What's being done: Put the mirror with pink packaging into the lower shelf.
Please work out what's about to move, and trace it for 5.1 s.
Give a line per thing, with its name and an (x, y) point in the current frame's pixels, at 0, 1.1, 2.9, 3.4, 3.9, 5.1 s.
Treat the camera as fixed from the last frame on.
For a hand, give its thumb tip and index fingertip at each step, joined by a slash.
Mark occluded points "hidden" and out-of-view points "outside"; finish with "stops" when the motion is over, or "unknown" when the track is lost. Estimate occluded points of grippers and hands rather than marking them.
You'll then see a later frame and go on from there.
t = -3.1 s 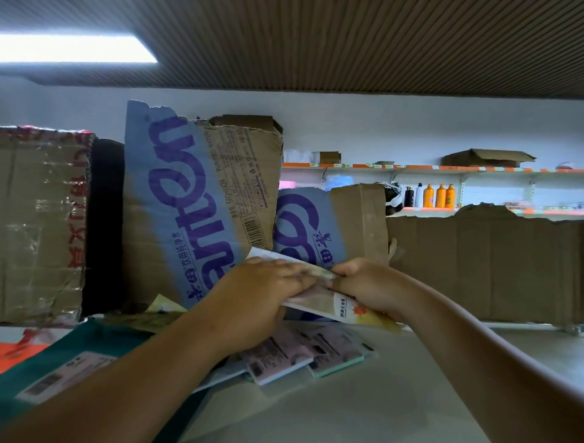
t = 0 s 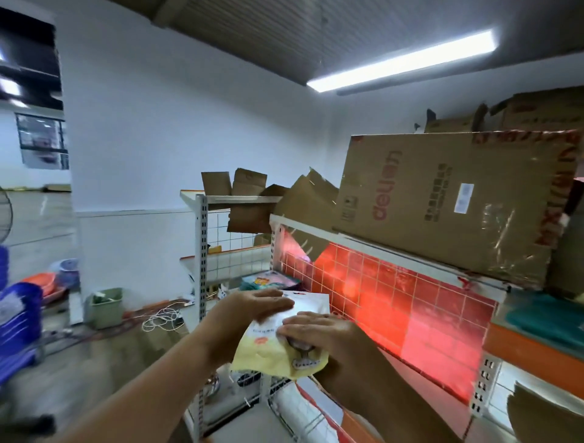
hand mirror in white and yellow packet: (285, 334) (285, 281) (291, 297) (292, 300) (290, 295) (274, 270)
left hand: (279, 330)/(298, 308) (279, 277)/(289, 266) (295, 296)/(297, 298) (295, 298)/(297, 300) (296, 297)/(295, 300) (313, 263)/(329, 254)
right hand: (301, 357)/(276, 329) (296, 294)/(284, 282) (293, 309)/(290, 296) (299, 309)/(290, 296) (298, 302)/(295, 295) (321, 276)/(333, 269)

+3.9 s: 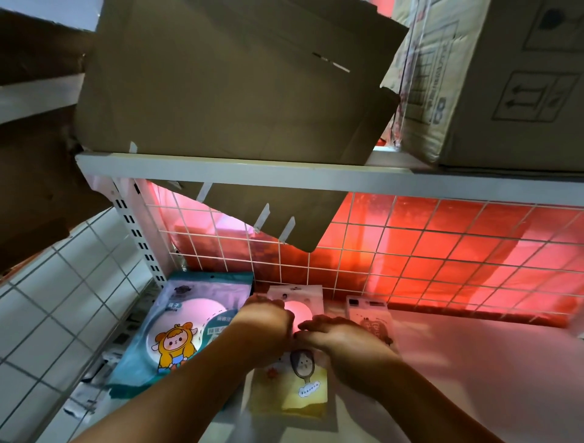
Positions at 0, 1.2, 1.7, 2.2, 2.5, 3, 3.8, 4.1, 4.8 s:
left hand: (285, 331)/(279, 329) (496, 351)/(517, 280) unknown
right hand: (312, 349)/(288, 335) (488, 352)/(487, 299) unknown

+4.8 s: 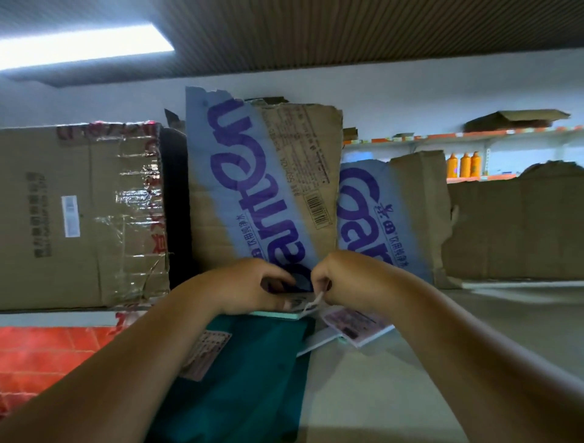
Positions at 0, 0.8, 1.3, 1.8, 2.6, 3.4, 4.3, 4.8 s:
green hand mirror in white and yellow packet: (290, 301) (295, 267) (315, 243) (286, 245) outside outside outside outside
left hand: (293, 307)/(298, 287) (282, 261)/(284, 261) (312, 290)/(316, 229) (260, 250)/(284, 233) outside outside outside outside
right hand: (326, 295)/(321, 302) (326, 245)/(326, 243) (360, 218)/(355, 217) (302, 264)/(295, 236) (47, 297)/outside outside outside outside

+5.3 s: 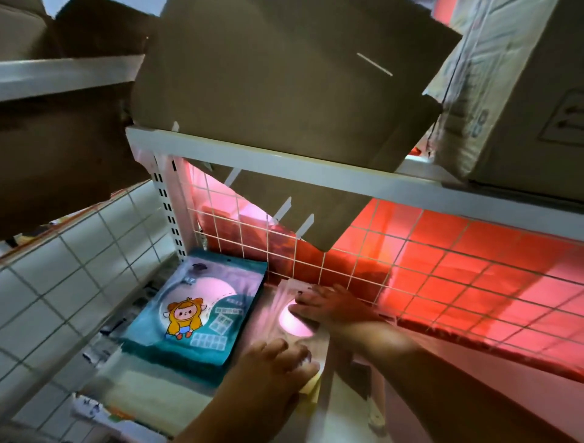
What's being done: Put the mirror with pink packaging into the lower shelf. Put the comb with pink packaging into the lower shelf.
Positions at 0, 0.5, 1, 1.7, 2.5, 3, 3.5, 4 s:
left hand: (302, 405)/(317, 375) (312, 408)/(320, 380) (338, 416)/(321, 377) (345, 378)/(326, 335) (411, 345)/(401, 294) unknown
right hand: (308, 320)/(289, 302) (300, 312)/(290, 295) (307, 332)/(293, 307) (325, 314)/(302, 299) (418, 333)/(413, 292) unknown

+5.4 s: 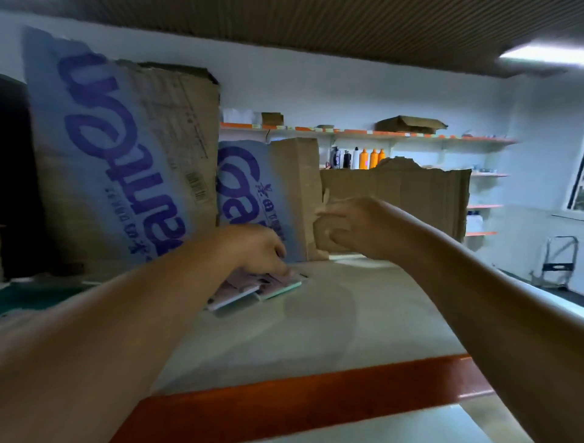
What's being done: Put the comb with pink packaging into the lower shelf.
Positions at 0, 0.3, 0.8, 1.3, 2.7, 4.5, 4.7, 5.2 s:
small green comb in pink packaging: (276, 284) (281, 284) (285, 267) (307, 237) (281, 207) hidden outside outside
left hand: (295, 270)/(288, 256) (297, 291)/(291, 277) (301, 270)/(293, 257) (298, 246)/(301, 222) (255, 205)/(274, 203) unknown
right hand: (330, 233)/(319, 212) (295, 242)/(281, 229) (296, 271)/(285, 252) (315, 226)/(317, 218) (300, 203)/(278, 198) unknown

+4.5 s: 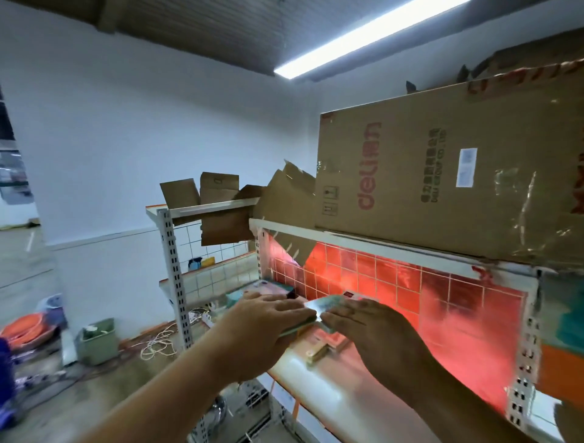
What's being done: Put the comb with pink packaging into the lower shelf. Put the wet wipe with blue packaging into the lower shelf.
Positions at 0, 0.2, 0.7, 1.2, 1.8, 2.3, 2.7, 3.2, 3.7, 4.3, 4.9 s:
small green comb in pink packaging: (321, 309) (332, 302) (336, 307) (328, 319) (317, 313) (320, 317) (321, 316) (320, 315) (318, 312) (309, 308) (296, 300)
left hand: (305, 321)/(319, 304) (318, 315)/(332, 299) (329, 326)/(334, 306) (313, 334)/(325, 324) (314, 357)/(323, 345) (315, 360)/(325, 347) (315, 359)/(325, 346) (316, 354)/(326, 347) (314, 372)/(328, 347) (331, 319)/(340, 304) (403, 352)/(429, 319)

